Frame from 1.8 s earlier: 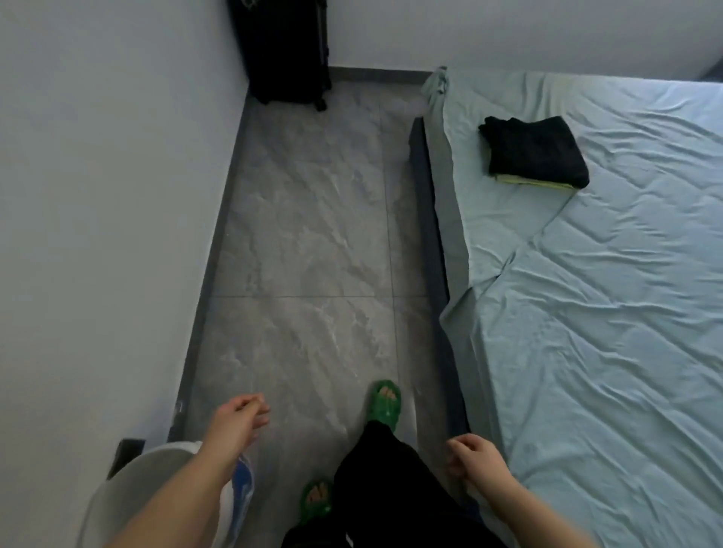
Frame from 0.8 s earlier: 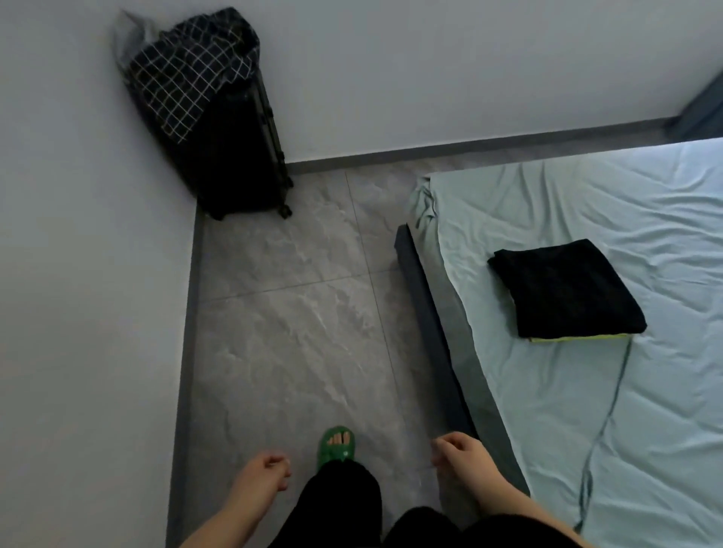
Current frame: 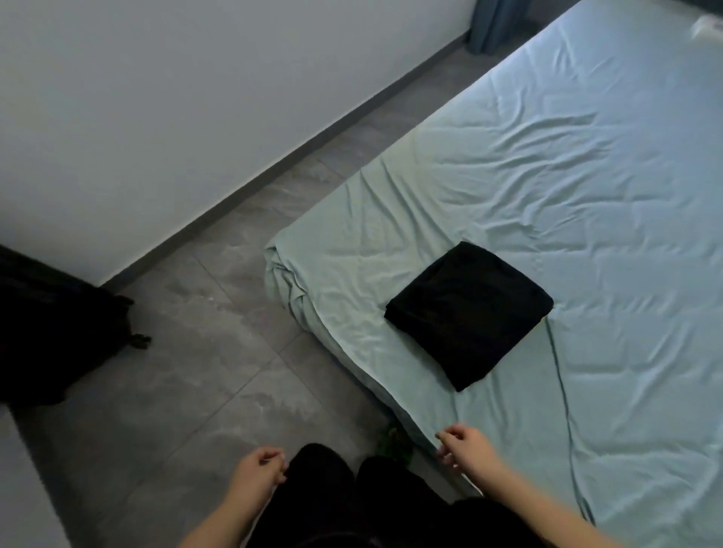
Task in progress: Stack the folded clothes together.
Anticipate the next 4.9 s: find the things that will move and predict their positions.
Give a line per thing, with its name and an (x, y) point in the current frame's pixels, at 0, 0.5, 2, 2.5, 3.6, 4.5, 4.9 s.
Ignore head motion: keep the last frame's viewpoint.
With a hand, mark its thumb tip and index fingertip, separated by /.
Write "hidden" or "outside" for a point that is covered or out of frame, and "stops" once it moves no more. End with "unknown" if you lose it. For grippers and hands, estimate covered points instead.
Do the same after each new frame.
folded black and lime-green clothes stack: (469, 313) (469, 313) (465, 311) (460, 353) outside hidden hidden
left hand: (279, 464)/(285, 461) (368, 313)/(371, 315) (460, 285)/(444, 285) (468, 307)/(448, 316) outside unknown
right hand: (441, 439)/(439, 449) (452, 346)/(443, 348) (495, 319)/(484, 334) (514, 365)/(496, 382) unknown

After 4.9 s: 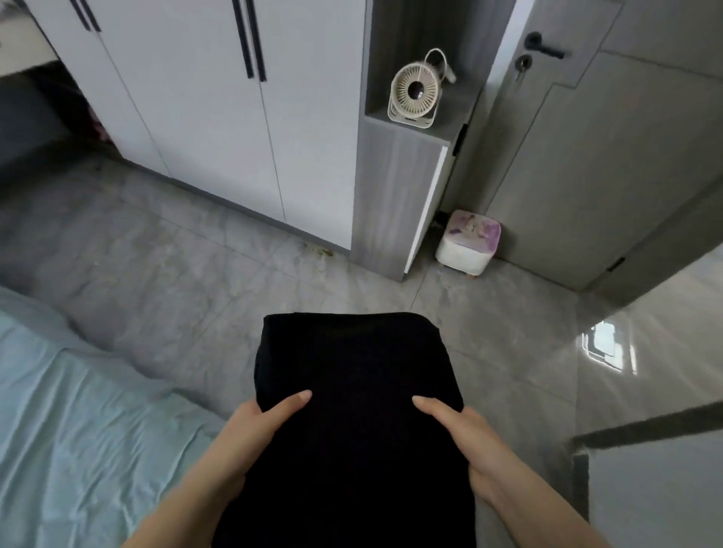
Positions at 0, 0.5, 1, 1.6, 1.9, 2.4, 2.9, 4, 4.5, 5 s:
folded black and lime-green clothes stack: (354, 435) (291, 250) (210, 173) (97, 136) (8, 118) outside outside outside outside outside
left hand: (313, 393)/(305, 393) (254, 231)/(252, 247) (173, 162)/(174, 186) (59, 139)/(67, 157) outside outside outside outside outside outside
right hand: (410, 403)/(419, 407) (320, 214)/(335, 236) (223, 138)/(238, 163) (93, 102)/(114, 127) (4, 84)/(39, 111) outside outside outside outside outside

